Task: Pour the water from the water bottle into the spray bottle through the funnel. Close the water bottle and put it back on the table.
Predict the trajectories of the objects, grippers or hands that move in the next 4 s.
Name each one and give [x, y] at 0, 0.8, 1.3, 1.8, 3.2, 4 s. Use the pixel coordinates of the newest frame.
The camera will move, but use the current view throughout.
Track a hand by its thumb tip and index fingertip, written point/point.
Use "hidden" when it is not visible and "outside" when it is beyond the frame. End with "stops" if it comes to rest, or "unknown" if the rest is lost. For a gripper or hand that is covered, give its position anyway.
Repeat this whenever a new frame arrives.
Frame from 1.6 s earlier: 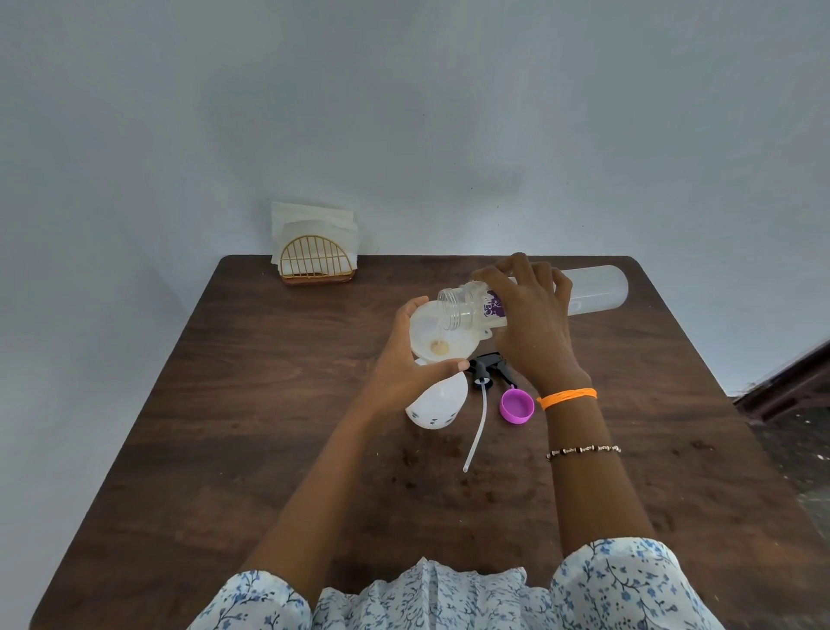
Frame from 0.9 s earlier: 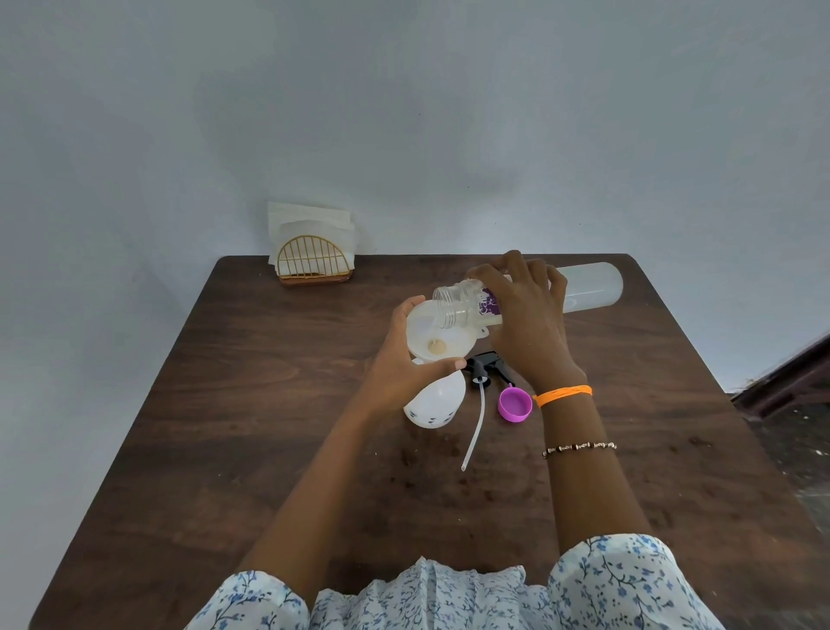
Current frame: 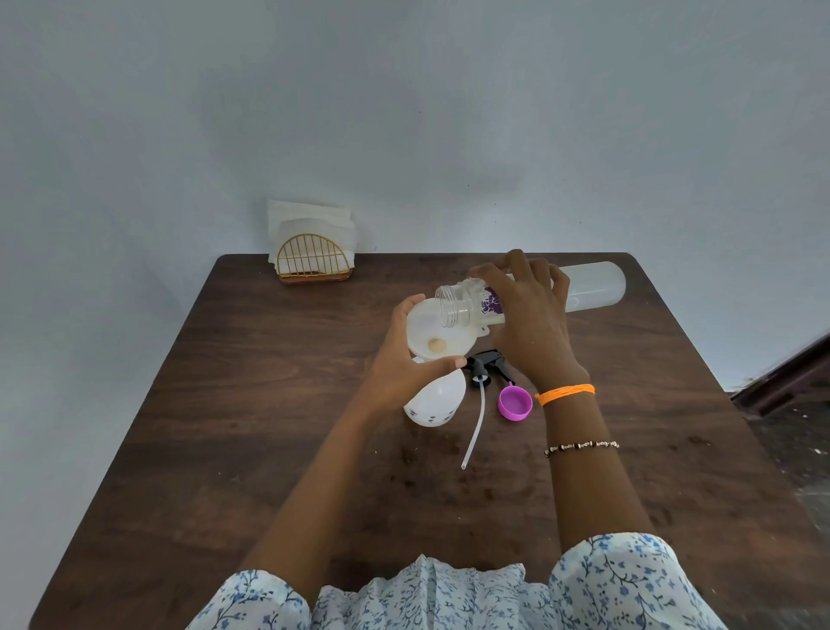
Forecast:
clear plastic water bottle: [532, 294] [530, 294] [518, 300] [526, 261] [460, 173] [451, 143]
purple bottle cap: [515, 403] [515, 403] [515, 403] [515, 403] [505, 395] [550, 138]
left hand: [462, 360]/[426, 295] [462, 359]/[427, 296] [464, 361]/[427, 294] [429, 298]/[422, 270] [466, 241]/[439, 205] [468, 214]/[436, 180]
right hand: [494, 324]/[476, 278] [495, 324]/[473, 278] [481, 314]/[480, 267] [493, 260]/[530, 220] [502, 404]/[499, 384] [526, 166]/[542, 139]

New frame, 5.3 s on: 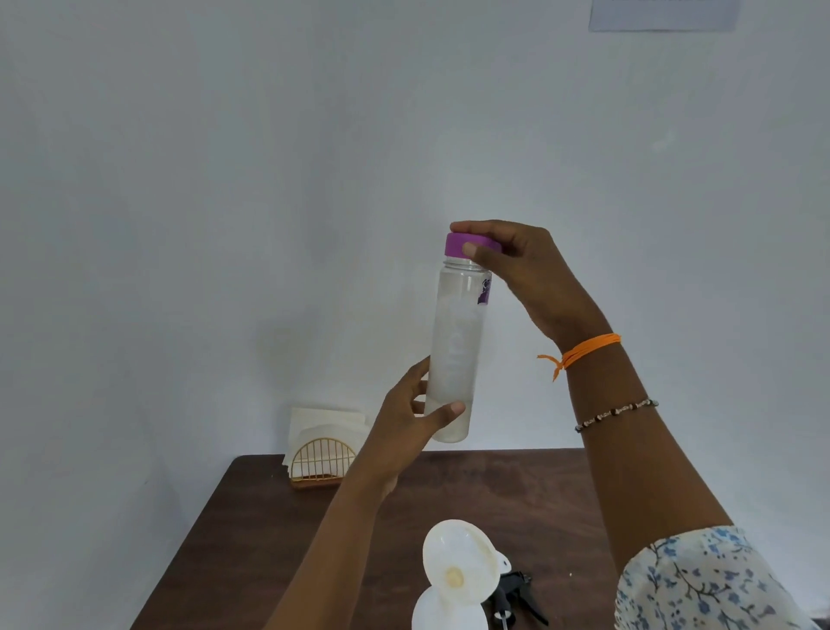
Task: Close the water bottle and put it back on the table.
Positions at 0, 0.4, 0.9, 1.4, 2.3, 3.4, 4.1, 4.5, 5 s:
clear plastic water bottle: [458, 343] [454, 338] [455, 340] [459, 331] [464, 333] [452, 334] [459, 327] [465, 325] [458, 334]
purple bottle cap: [472, 246] [462, 238] [461, 241] [465, 232] [469, 227] [456, 231] [461, 223] [474, 218] [468, 232]
left hand: [465, 397]/[442, 356] [464, 388]/[436, 346] [467, 391]/[438, 349] [473, 382]/[442, 339] [476, 385]/[452, 342] [462, 380]/[441, 339] [468, 377]/[452, 335] [468, 379]/[461, 335] [466, 392]/[451, 348]
right hand: [464, 248]/[455, 227] [485, 230]/[455, 218] [483, 241]/[463, 222] [481, 230]/[468, 212] [492, 218]/[474, 213] [455, 235]/[459, 217] [484, 221]/[469, 212] [472, 201]/[460, 193] [456, 225]/[449, 215]

